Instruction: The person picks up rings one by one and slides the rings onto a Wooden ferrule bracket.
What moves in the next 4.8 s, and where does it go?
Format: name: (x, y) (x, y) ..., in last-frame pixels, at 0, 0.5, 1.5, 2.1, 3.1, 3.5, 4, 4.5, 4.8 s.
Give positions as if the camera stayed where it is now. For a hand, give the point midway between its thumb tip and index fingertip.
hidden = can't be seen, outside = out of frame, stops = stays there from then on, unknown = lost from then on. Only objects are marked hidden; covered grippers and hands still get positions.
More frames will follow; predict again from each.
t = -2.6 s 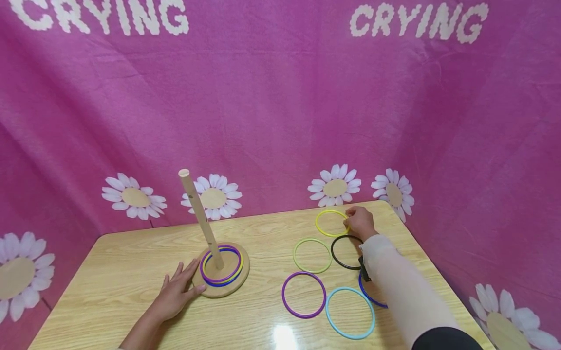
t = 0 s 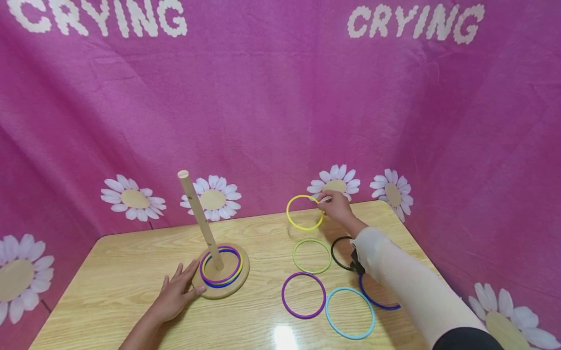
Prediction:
yellow plastic ring: (305, 212) (284, 204) (225, 177) (202, 183) (214, 229) (219, 243) (220, 259) (222, 263) (222, 263)
right hand: (320, 202) (302, 194) (251, 168) (230, 173) (239, 215) (242, 229) (244, 244) (244, 249) (244, 250)

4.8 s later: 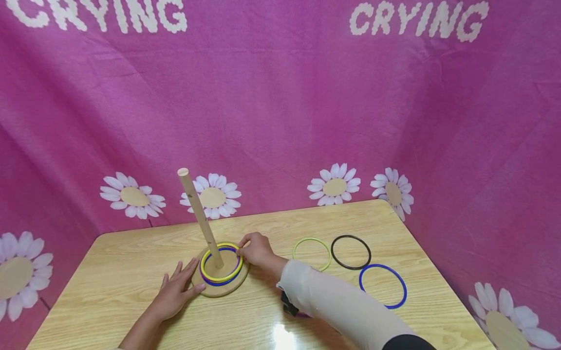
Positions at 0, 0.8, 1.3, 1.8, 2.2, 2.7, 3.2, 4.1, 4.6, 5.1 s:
light green plastic ring: (312, 254) (312, 254) (312, 254) (312, 254) (312, 254) (311, 255) (311, 254) (305, 248) (300, 243) (291, 231)
right hand: (244, 249) (252, 243) (267, 241) (292, 238) (306, 235) (314, 238) (316, 238) (316, 233) (314, 231) (307, 220)

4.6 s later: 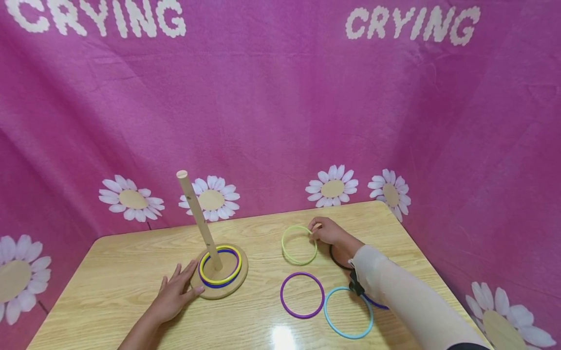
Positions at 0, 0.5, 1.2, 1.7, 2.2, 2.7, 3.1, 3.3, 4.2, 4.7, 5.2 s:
light green plastic ring: (299, 244) (290, 232) (269, 210) (251, 191) (225, 179) (200, 178) (196, 193) (202, 201) (215, 238) (220, 255) (220, 261)
right hand: (312, 232) (305, 222) (288, 202) (272, 184) (251, 172) (229, 171) (224, 182) (228, 190) (237, 225) (242, 240) (243, 249)

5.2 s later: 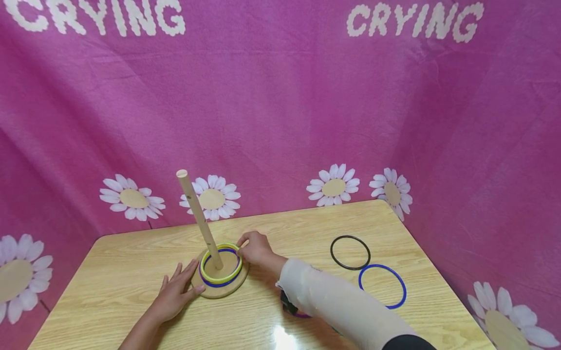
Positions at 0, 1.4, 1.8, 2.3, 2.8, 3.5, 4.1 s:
right hand: (243, 248) (255, 247) (262, 248) (277, 255) (295, 267) (302, 269) (302, 268)

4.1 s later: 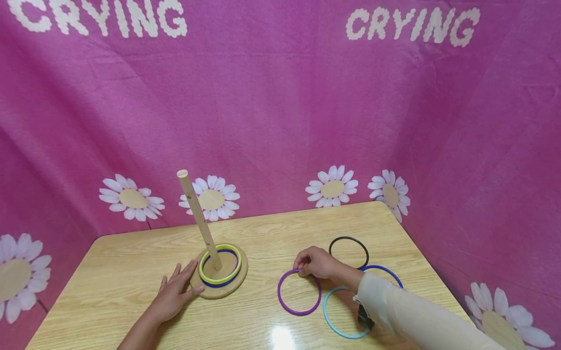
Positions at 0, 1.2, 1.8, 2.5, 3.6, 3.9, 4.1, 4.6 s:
purple plastic ring: (299, 292) (279, 269) (258, 239) (226, 201) (199, 188) (202, 203) (207, 215) (214, 239)
right hand: (301, 268) (291, 249) (272, 222) (246, 186) (224, 178) (227, 191) (230, 202) (236, 225)

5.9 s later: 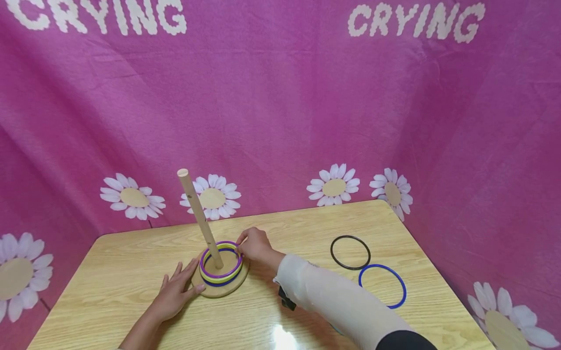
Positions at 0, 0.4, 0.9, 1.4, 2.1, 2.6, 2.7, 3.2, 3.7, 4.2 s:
right hand: (243, 246) (243, 245) (254, 241) (268, 237) (300, 237) (327, 233) (332, 232) (349, 233) stops

